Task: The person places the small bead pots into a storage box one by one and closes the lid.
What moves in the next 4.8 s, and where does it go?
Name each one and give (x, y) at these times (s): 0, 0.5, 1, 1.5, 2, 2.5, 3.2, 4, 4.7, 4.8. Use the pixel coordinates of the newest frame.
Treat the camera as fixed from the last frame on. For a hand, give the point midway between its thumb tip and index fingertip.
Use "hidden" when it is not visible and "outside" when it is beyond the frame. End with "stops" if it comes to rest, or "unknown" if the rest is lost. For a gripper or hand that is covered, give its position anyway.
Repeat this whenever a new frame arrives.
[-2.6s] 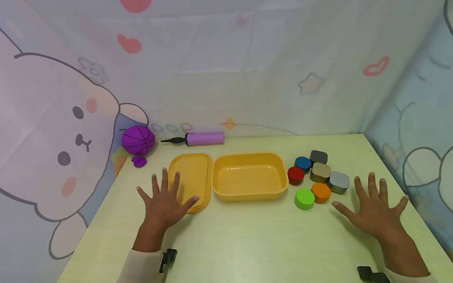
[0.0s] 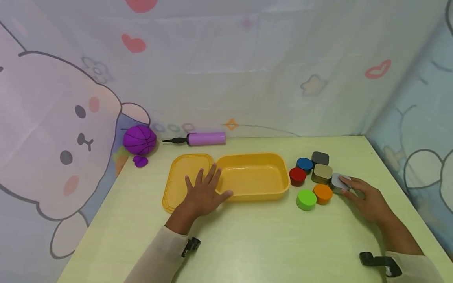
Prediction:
light gray square bead pot: (340, 183) (341, 183) (344, 178) (340, 170) (324, 166) (309, 163) (279, 159) (252, 165) (238, 171) (236, 172)
right hand: (332, 181) (335, 180) (339, 178) (336, 173) (321, 168) (307, 166) (279, 161) (251, 163) (239, 169) (237, 170)

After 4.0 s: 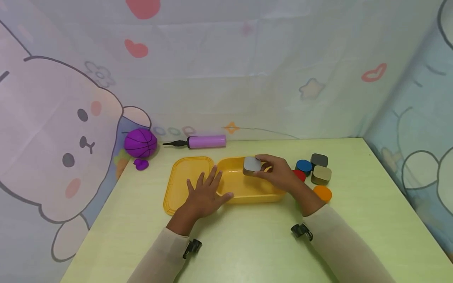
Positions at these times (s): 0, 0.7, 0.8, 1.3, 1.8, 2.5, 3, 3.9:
light gray square bead pot: (252, 166) (239, 173) (237, 173) (231, 175) (228, 175) stops
right hand: (252, 164) (239, 171) (237, 171) (232, 172) (229, 172) (226, 174) (228, 173) (256, 164)

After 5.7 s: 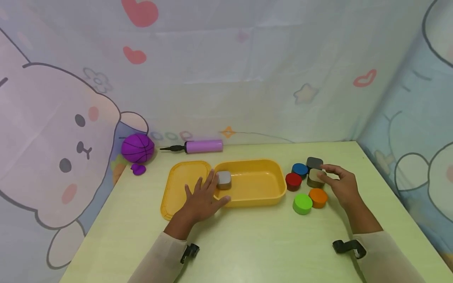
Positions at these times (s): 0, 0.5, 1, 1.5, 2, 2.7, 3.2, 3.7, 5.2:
beige square bead pot: (316, 178) (316, 178) (317, 178) (317, 178) (316, 178) (319, 171) (314, 164) (291, 165) (245, 180)
right hand: (312, 168) (315, 170) (314, 172) (312, 175) (312, 174) (317, 169) (312, 163) (290, 164) (244, 177)

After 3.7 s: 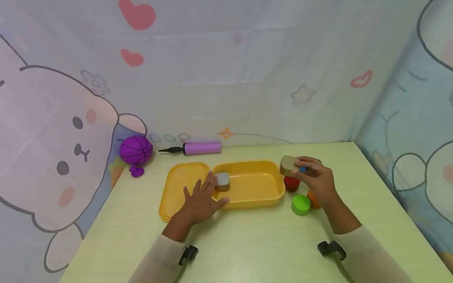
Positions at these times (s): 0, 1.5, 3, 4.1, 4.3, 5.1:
beige square bead pot: (290, 166) (244, 181) (230, 192) (222, 191) stops
right hand: (288, 165) (243, 178) (233, 190) (228, 189) (228, 189) (240, 180)

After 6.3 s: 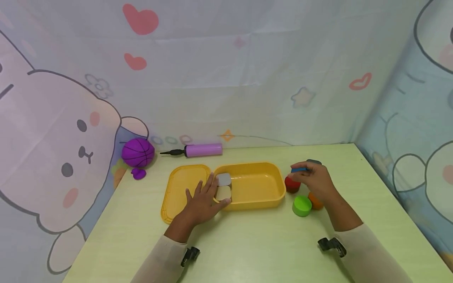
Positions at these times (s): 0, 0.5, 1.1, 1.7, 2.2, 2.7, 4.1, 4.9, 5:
dark gray square bead pot: (314, 162) (314, 162) (314, 162) (314, 162) (312, 168) (313, 167) (316, 156) (276, 165) (270, 169)
right hand: (285, 169) (300, 163) (314, 166) (312, 166) (311, 164) (308, 165) (315, 157) (280, 166) (274, 170)

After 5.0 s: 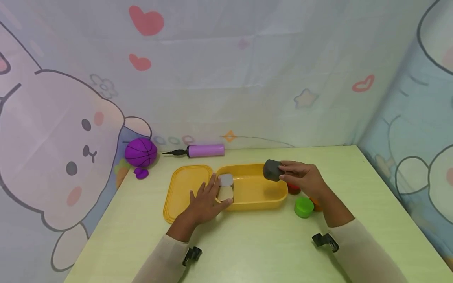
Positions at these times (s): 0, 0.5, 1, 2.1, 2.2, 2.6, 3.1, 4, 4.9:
dark gray square bead pot: (273, 170) (257, 179) (251, 179) (244, 179) (244, 180) stops
right hand: (277, 170) (260, 178) (253, 178) (245, 177) (245, 177) (244, 179) (243, 179) (247, 174) (266, 170)

